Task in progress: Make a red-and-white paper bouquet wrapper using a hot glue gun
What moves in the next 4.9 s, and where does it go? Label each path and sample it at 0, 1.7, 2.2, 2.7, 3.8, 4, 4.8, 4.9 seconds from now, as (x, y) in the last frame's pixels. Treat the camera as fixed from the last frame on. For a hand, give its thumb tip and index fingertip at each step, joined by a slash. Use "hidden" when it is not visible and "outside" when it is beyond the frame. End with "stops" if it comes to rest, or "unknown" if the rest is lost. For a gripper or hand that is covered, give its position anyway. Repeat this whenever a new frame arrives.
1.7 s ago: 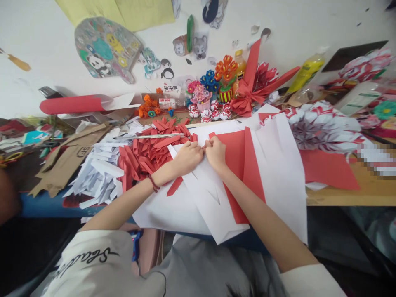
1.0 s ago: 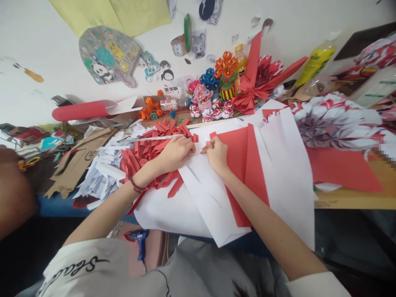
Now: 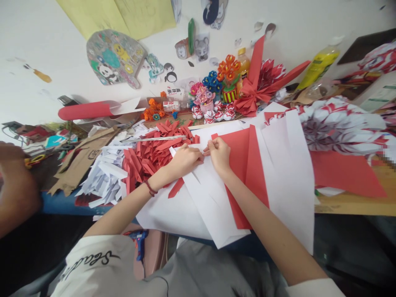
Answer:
left hand: (201, 159)/(200, 162) (149, 252)/(150, 255) (169, 208)/(167, 213) (208, 152)/(211, 150) (210, 149)/(213, 149) (212, 150)/(214, 153) stops
right hand: (209, 141)/(211, 146) (218, 133)/(217, 146) unknown

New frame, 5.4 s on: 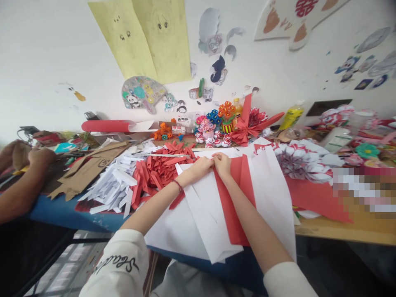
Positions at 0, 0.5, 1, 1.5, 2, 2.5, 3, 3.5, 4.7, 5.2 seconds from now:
left hand: (212, 169)/(212, 171) (213, 170)/(214, 172) (213, 170)/(214, 172) (212, 170)/(214, 171) (212, 171)/(213, 170) (211, 170)/(214, 167) (206, 161)/(207, 163) (200, 175)/(201, 176) (262, 279)/(245, 273) (211, 171)/(213, 166)
right hand: (216, 157)/(212, 156) (219, 157)/(215, 154) (219, 154)/(216, 153) (220, 156)/(216, 154) (220, 157)/(216, 155) (220, 157)/(215, 156) (218, 155)/(215, 154) (218, 156)/(215, 155) (261, 288)/outside unknown

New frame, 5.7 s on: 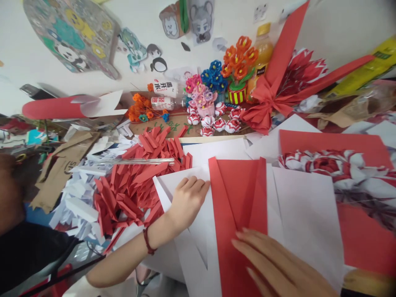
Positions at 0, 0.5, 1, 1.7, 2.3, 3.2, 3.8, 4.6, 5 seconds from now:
left hand: (204, 187)/(208, 185) (209, 181)/(210, 182) (208, 178)/(210, 183) (203, 176)/(204, 180) (205, 181)/(208, 186) (206, 180)/(207, 184) (199, 177)/(202, 179) (208, 179)/(206, 181) (206, 180)/(207, 182)
right hand: (257, 272)/(238, 251) (230, 232)/(214, 212) (231, 233)/(214, 212) (233, 237)/(213, 213) (229, 250)/(210, 223) (214, 243)/(200, 217) (213, 240)/(199, 216) stops

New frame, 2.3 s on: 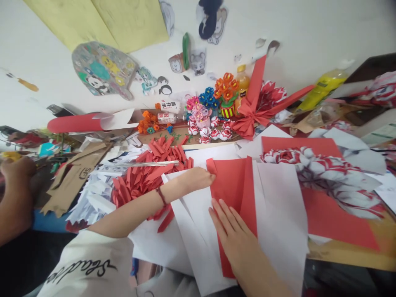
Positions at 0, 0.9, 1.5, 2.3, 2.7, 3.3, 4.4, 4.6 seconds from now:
right hand: (226, 229)/(210, 209) (214, 227)/(202, 206) (213, 224)/(201, 205) (213, 224)/(202, 205) (212, 224)/(202, 205) (213, 224)/(202, 205) (211, 226)/(201, 207) (211, 227)/(201, 207)

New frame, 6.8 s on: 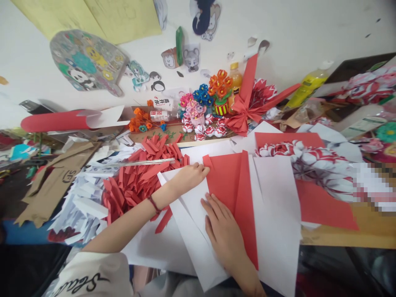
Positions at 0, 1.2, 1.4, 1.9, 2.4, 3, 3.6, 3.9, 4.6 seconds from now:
left hand: (200, 174)/(204, 174) (204, 177)/(206, 176) (204, 176)/(206, 176) (198, 169)/(200, 169) (204, 173)/(202, 174) (204, 172)/(203, 174) (199, 174)/(203, 172) (200, 175)/(204, 176) (189, 170)/(189, 173)

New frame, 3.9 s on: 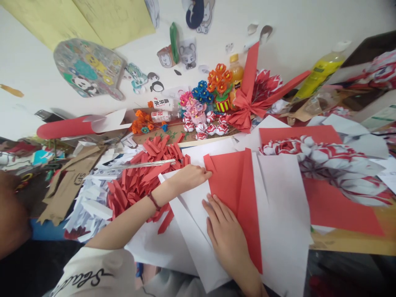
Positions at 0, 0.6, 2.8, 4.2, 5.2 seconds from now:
red-and-white folded paper bouquet wrapper: (235, 209) (235, 209) (221, 204) (211, 146) (234, 114)
left hand: (201, 176)/(206, 177) (189, 172)/(189, 174) unknown
right hand: (211, 219)/(203, 202) (212, 219)/(202, 203) (280, 283)/(281, 255) (234, 206)/(239, 178) (225, 201)/(232, 180)

